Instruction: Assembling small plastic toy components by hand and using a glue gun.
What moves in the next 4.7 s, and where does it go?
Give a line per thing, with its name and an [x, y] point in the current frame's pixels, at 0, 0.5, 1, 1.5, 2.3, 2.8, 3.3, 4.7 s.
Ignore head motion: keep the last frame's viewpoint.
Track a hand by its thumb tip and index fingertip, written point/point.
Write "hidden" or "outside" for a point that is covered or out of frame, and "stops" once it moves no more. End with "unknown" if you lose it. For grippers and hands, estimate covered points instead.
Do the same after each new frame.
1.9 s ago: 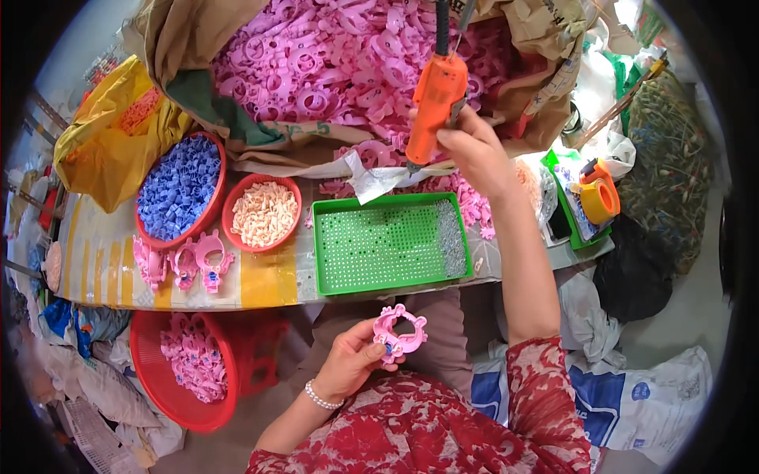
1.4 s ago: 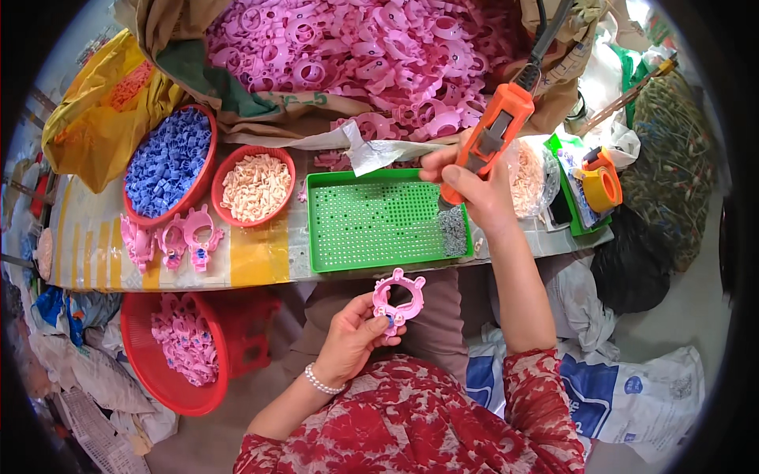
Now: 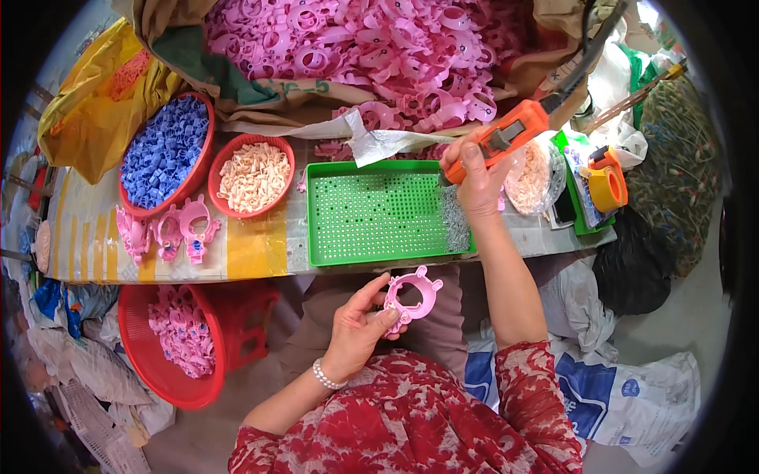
orange electric screwdriver: [499, 140] [508, 260] [481, 288] [471, 298] [486, 293] [497, 268] [485, 111] [435, 99]
pink plastic toy shell: [410, 300] [407, 291] [398, 293] [397, 296] [401, 294] [408, 297] [390, 304] [369, 296]
left hand: [395, 311]/[389, 276] [399, 306]/[398, 282] [401, 308]/[400, 287] [400, 310]/[400, 296] [398, 310]/[398, 291] [397, 312]/[394, 289] [374, 304]/[376, 289] [358, 295]/[378, 295]
right hand: [464, 143]/[466, 140] [519, 327]/[468, 250] [466, 353]/[437, 277] [448, 351]/[431, 287] [469, 355]/[442, 278] [484, 320]/[456, 253] [443, 132]/[452, 125] [390, 320]/[389, 310]

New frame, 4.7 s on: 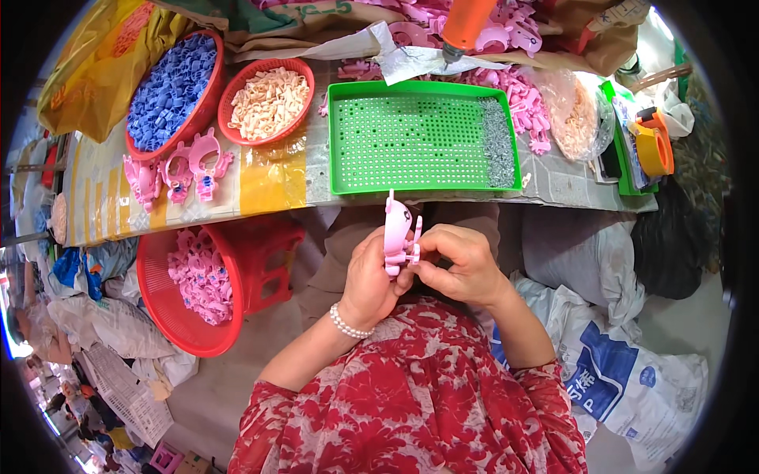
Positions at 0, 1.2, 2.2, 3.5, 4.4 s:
pink plastic toy shell: [398, 235] [405, 231] [400, 240] [148, 217] [136, 186]
left hand: [386, 233]/[408, 234] [386, 244]/[411, 233] [366, 250]/[415, 221] [150, 223]/[150, 215] [153, 172]/[117, 191]
right hand: [420, 263]/[420, 251] [414, 268]/[424, 259] [412, 254]/[421, 251] [549, 195]/[545, 199] [545, 187]/[541, 187]

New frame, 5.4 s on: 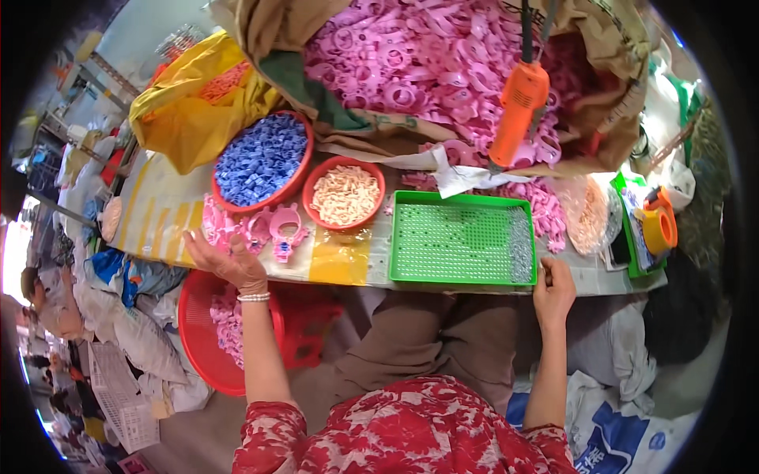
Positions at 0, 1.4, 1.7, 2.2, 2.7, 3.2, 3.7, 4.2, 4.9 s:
pink plastic toy shell: hidden hidden [357, 77] [307, 284] [320, 299] [321, 291] [360, 281] [394, 288] [424, 302]
small blue plastic clip: hidden hidden hidden hidden hidden [293, 150] [384, 300] [398, 310] [419, 320]
left hand: [238, 234]/[193, 231] [390, 94]/[386, 91] [353, 75]/[355, 62] [284, 269]/[310, 247] [286, 289]/[329, 273] [295, 278]/[324, 272] [327, 274]/[361, 264] [363, 284]/[394, 261] [389, 280]/[426, 274]
right hand: [545, 271]/[546, 265] [545, 269]/[551, 257] [559, 272]/[561, 266] [469, 203]/[469, 197] [288, 166]/[288, 162] [286, 150]/[293, 146] [394, 301]/[386, 289] [408, 315]/[407, 292] [444, 285]/[447, 255]

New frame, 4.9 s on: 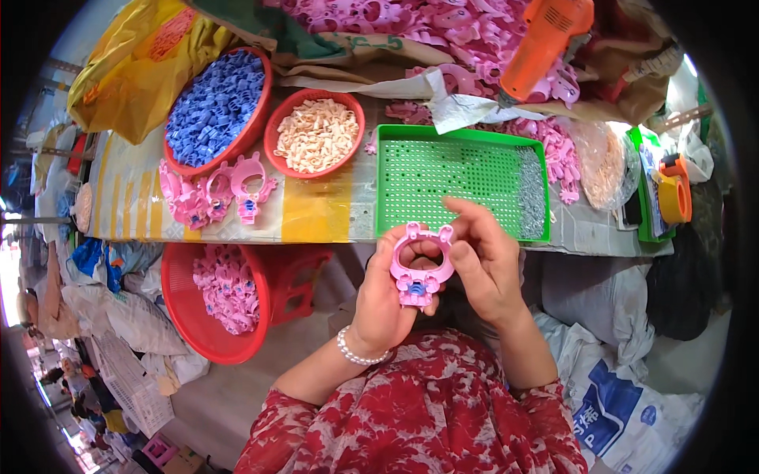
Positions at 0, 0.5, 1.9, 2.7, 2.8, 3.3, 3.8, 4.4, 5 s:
pink plastic toy shell: [421, 265] [443, 270] [448, 266] [459, 268] [457, 269] [459, 274] [442, 273] [400, 260] [383, 255]
small blue plastic clip: [416, 288] [439, 296] [445, 289] [443, 296] [443, 297] [442, 302] hidden hidden hidden
small cream plastic lever: [553, 216] [553, 216] [481, 280] [459, 288] [457, 289] [444, 293] hidden hidden hidden
left hand: [378, 238]/[423, 228] [433, 300]/[426, 242] [446, 298]/[437, 235] [449, 304]/[451, 246] [447, 303]/[450, 247] [449, 306]/[448, 247] [434, 286]/[440, 253] [392, 278]/[398, 254] [373, 271]/[383, 246]
right hand: [447, 249]/[449, 207] [469, 243]/[471, 247] [502, 282]/[505, 276] [458, 304]/[456, 294] [456, 302]/[455, 291] [455, 291]/[492, 236] [460, 277]/[471, 235] [352, 125]/[343, 121] [340, 139]/[335, 132]

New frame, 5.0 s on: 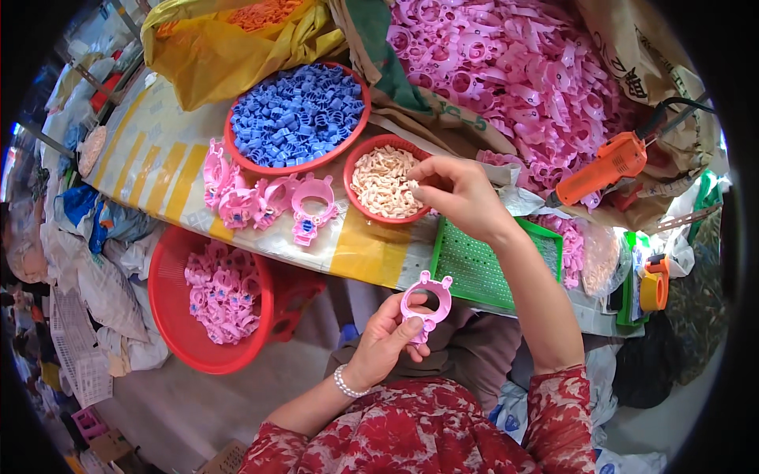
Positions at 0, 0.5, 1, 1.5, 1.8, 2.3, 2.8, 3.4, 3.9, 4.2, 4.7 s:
pink plastic toy shell: [426, 306] [456, 315] [476, 327] [502, 332] [511, 334] [508, 336] [503, 333] [508, 327] [497, 331] [488, 327] [487, 330]
small blue plastic clip: hidden [444, 335] [465, 345] [493, 347] [501, 348] [498, 350] [493, 347] [496, 344] [483, 346] [475, 344] [474, 346]
small cream plastic lever: hidden [445, 328] hidden hidden hidden hidden hidden [497, 337] [483, 339] [475, 338] [474, 339]
small cream plastic lever: [414, 186] [498, 275] [563, 303] [556, 305] stops
small cream plastic lever: hidden hidden hidden hidden hidden hidden hidden [516, 343] [499, 344] [567, 317] [561, 306]
left hand: [418, 319]/[424, 298] [441, 316]/[450, 300] [467, 328]/[474, 312] [495, 331]/[498, 316] [504, 334]/[508, 318] [500, 338]/[504, 324] [493, 335]/[501, 322] [492, 324]/[506, 317] [479, 324]/[495, 320] [471, 322]/[487, 318] [469, 323]/[484, 321]
right hand: [419, 194]/[414, 186] [502, 274]/[496, 271] [560, 313]/[564, 309] [570, 315]/[574, 312] [607, 300]/[613, 295] [601, 253]/[602, 247] [604, 257]/[605, 260] [526, 347]/[530, 343] [509, 348]/[513, 346] [568, 320]/[568, 320] [557, 315]/[560, 312]

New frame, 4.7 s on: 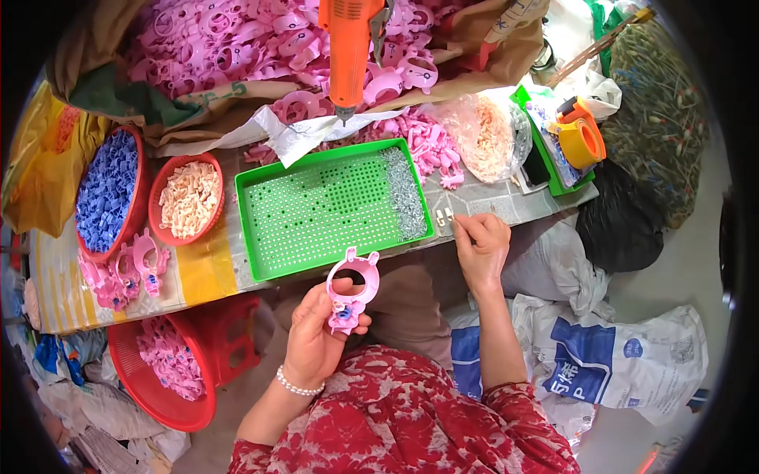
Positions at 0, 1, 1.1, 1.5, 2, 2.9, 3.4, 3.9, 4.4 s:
pink plastic toy shell: [351, 290] [319, 282] [301, 286] [264, 299] [263, 294] [314, 293] [323, 295] stops
small blue plastic clip: [344, 314] [316, 311] [300, 314] [266, 325] [266, 319] [313, 319] [324, 318] [327, 321] [321, 322]
small cream plastic lever: [340, 307] [311, 303] [295, 306] [261, 319] [261, 314] [309, 312] [311, 312] stops
small cream plastic lever: hidden hidden hidden hidden [187, 178] [327, 306] stops
left hand: [321, 295]/[345, 282] [290, 291]/[314, 279] [275, 296]/[300, 284] [239, 311]/[261, 297] [239, 307]/[260, 293] [288, 304]/[311, 289] [309, 314]/[317, 292] [305, 311]/[322, 291] [297, 305]/[321, 288]
right hand: [460, 224]/[462, 219] [389, 199]/[382, 190] [326, 196]/[315, 187] [201, 179]/[195, 176] [196, 178]/[196, 173] [338, 306]/[334, 301] [335, 304]/[348, 311] [335, 296]/[352, 298] [349, 299]/[346, 287]

